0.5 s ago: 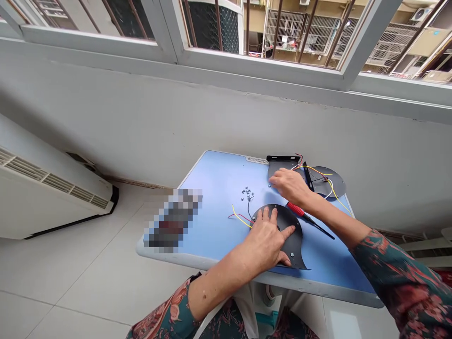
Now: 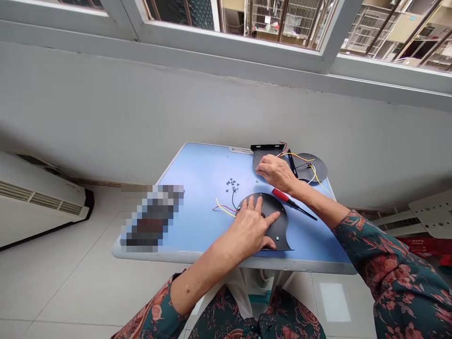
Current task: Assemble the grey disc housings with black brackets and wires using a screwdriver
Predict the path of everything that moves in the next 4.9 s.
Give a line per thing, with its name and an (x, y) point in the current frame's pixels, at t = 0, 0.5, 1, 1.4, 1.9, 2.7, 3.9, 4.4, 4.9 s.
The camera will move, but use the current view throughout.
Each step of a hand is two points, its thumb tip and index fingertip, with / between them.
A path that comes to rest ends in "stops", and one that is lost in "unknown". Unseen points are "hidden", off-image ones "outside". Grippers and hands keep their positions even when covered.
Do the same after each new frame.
right hand: (258, 171)/(258, 175) (261, 181)/(260, 185) (286, 191)/(287, 192) (298, 216)/(295, 220) (294, 212)/(290, 214) (285, 207)/(282, 210) (288, 207)/(286, 214) (296, 211)/(285, 217) (296, 205)/(283, 211)

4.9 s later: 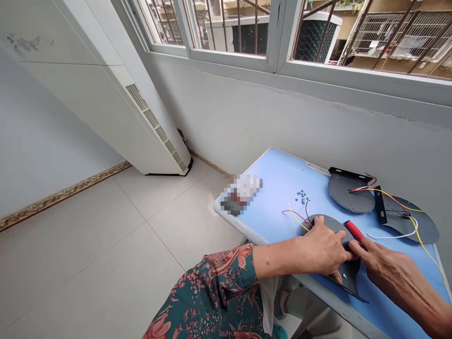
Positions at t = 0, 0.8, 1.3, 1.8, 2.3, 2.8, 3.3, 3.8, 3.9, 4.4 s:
red-handled screwdriver: (359, 237) (364, 247) (385, 247) (396, 238) (397, 241) (402, 244) (401, 246) (402, 248) stops
left hand: (346, 282)/(349, 257) (339, 284)/(356, 256) stops
right hand: (376, 253)/(354, 250) (374, 237)/(375, 250) (386, 235)/(386, 236) (413, 240)/(433, 238) (410, 245)/(432, 243) (415, 249)/(437, 245) (414, 253)/(437, 250) (415, 253)/(439, 250) (414, 254)/(437, 250) (417, 254)/(442, 251)

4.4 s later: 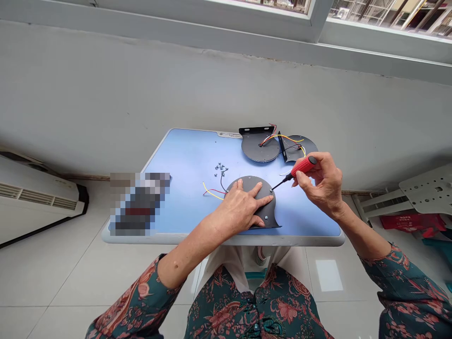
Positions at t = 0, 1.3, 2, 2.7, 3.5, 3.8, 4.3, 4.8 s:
red-handled screwdriver: (293, 173) (290, 173) (283, 170) (285, 175) (286, 179) (284, 179) (299, 167) (290, 186)
right hand: (295, 174)/(305, 164) (288, 170)/(299, 161) (288, 160)/(280, 156) (282, 159)/(277, 159) (276, 167)/(284, 168) (277, 167)/(283, 169) (306, 147)/(303, 156) (296, 191)/(297, 189)

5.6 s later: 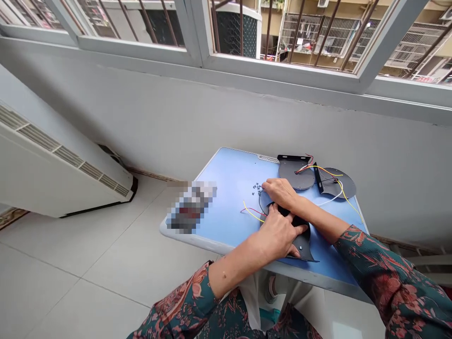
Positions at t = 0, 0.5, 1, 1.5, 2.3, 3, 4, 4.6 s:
red-handled screwdriver: (319, 226) (314, 231) (314, 231) (314, 231) (314, 231) (314, 231) (314, 231) (348, 209)
right hand: (265, 189)/(266, 192) (284, 191)/(278, 193) (289, 199)/(287, 201) (286, 201)/(285, 204) (286, 200)/(283, 206) (283, 202)/(283, 203) (319, 224)/(319, 223) (352, 204)/(352, 202)

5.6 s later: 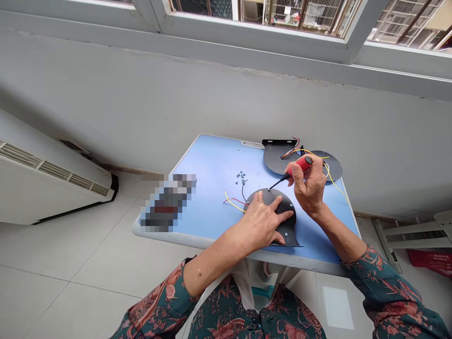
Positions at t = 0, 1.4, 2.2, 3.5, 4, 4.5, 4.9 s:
red-handled screwdriver: (289, 173) (283, 174) (284, 176) (278, 175) (371, 206) (344, 214) (341, 213)
left hand: (286, 242)/(292, 211) (271, 185)/(273, 189) (269, 185)/(271, 189) (268, 184)/(270, 189) (255, 175)/(258, 174) (284, 206)/(296, 198) (282, 207)/(294, 201)
right hand: (293, 164)/(299, 163) (279, 160)/(274, 155) (276, 157)/(282, 165) (270, 163)/(274, 160) (366, 171)/(359, 176) (332, 189)/(331, 190) (330, 189)/(329, 188)

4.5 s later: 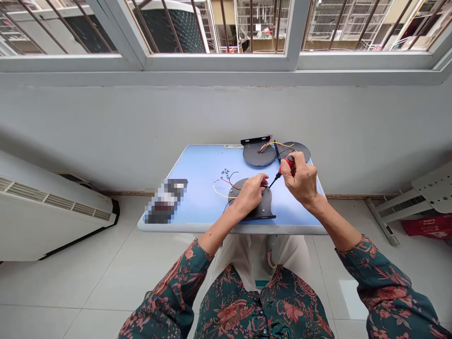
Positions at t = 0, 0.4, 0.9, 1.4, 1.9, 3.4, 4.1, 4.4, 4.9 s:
red-handled screwdriver: (280, 171) (280, 172) (278, 170) (269, 167) (267, 169) (303, 222) (302, 230) (274, 174) (246, 166)
grey disc housing with black bracket and wires: (251, 199) (250, 199) (251, 198) (251, 198) (250, 197) (249, 198) (255, 201) (262, 202) (263, 202)
left hand: (261, 188)/(269, 180) (260, 190)/(269, 183) (259, 190)/(269, 185) (261, 185)/(269, 186) (268, 185)/(268, 187) (229, 202)/(228, 202) (241, 205)/(239, 199) (247, 205)/(247, 195) (249, 204)/(248, 190)
right hand: (282, 161)/(285, 163) (282, 161)/(284, 163) (278, 161)/(281, 163) (264, 157)/(268, 156) (267, 162)/(263, 160) (277, 202)/(279, 203) (268, 209)/(280, 210) (272, 137)/(277, 145) (241, 147)/(243, 151)

